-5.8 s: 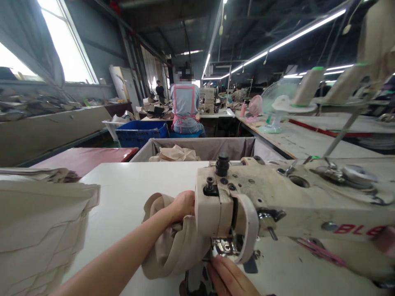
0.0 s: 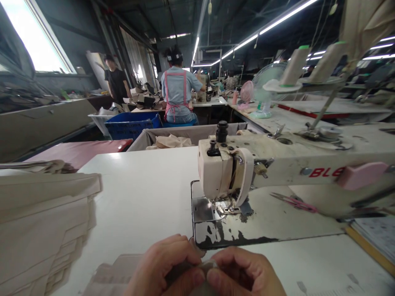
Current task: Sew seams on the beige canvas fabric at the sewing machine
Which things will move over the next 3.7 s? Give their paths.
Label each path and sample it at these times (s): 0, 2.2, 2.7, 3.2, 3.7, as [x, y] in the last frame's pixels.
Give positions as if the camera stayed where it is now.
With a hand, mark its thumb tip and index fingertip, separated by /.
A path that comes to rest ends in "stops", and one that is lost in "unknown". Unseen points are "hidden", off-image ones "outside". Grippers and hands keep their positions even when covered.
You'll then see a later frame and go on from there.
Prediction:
beige canvas bag piece: [154, 278] [180, 229] [179, 229] [171, 232] [171, 239]

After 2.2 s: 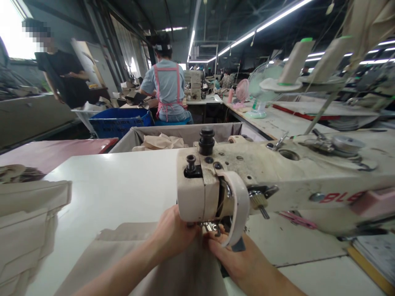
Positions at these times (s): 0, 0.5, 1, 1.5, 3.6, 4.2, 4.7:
beige canvas bag piece: [154, 261] [154, 261] [145, 264] [142, 276] [137, 229] [154, 244] [171, 260]
right hand: [210, 241]/[199, 250] [211, 242]/[198, 248] [209, 243]/[201, 254] outside/[204, 275] [223, 267]/[204, 254] unknown

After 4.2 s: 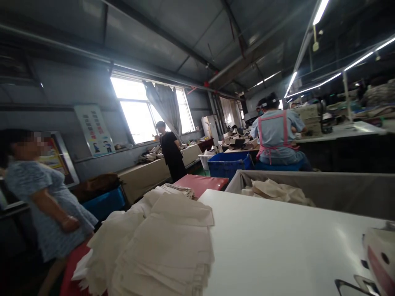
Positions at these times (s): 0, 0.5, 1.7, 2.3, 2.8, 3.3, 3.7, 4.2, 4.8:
beige canvas bag piece: outside outside outside outside outside outside outside [328, 276] outside

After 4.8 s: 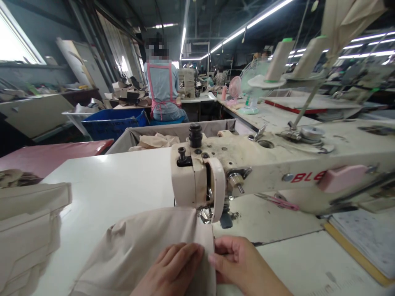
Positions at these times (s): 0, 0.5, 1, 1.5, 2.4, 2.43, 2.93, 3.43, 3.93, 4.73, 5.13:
beige canvas bag piece: [151, 248] [149, 248] [143, 247] [144, 243] [146, 242] [148, 241] [145, 241] [143, 223] [141, 225] stops
left hand: [191, 268]/[206, 250] [201, 229]/[205, 230] [190, 223]/[194, 226] [190, 215]/[194, 220] [199, 255]/[205, 256] [199, 256]/[205, 257] [204, 256]/[204, 261] unknown
right hand: [204, 260]/[204, 261] [203, 240]/[199, 238] [211, 249]/[196, 232] [212, 245]/[197, 229] [216, 267]/[201, 256] [215, 267]/[202, 258] [213, 259]/[205, 258] [219, 248]/[199, 232] [219, 252]/[202, 238] [226, 245]/[201, 226] [225, 238]/[200, 223]

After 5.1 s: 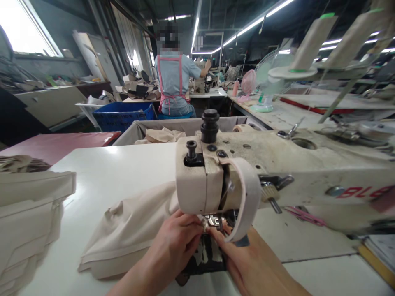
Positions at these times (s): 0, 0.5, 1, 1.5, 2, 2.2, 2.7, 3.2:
beige canvas bag piece: [139, 229] [137, 228] [137, 227] [136, 226] [136, 228] [136, 227] [135, 226] [135, 221]
left hand: [199, 231]/[204, 241] [198, 229]/[201, 242] [198, 228]/[204, 235] [198, 230]/[204, 237] [199, 230]/[205, 237] [198, 230]/[204, 238] [197, 223]/[199, 235] [195, 213]/[199, 221]
right hand: [233, 251]/[206, 230] [233, 250]/[209, 234] [236, 246]/[213, 236] [235, 248]/[207, 231] [234, 246]/[205, 229] [233, 246]/[205, 229] [232, 246]/[204, 228] [237, 259]/[214, 246]

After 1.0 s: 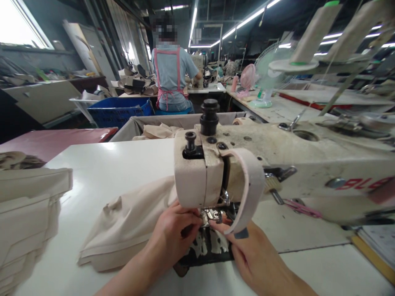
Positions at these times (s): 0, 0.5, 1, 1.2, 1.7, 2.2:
left hand: [197, 222]/[203, 229] [197, 224]/[203, 230] [198, 223]/[204, 231] [198, 223]/[203, 231] [196, 217]/[198, 228] [194, 208]/[198, 215]
right hand: [235, 238]/[212, 229] [233, 241]/[206, 224] [233, 238]/[204, 223] [232, 239]/[204, 222] [231, 239]/[203, 221] [236, 251]/[213, 239]

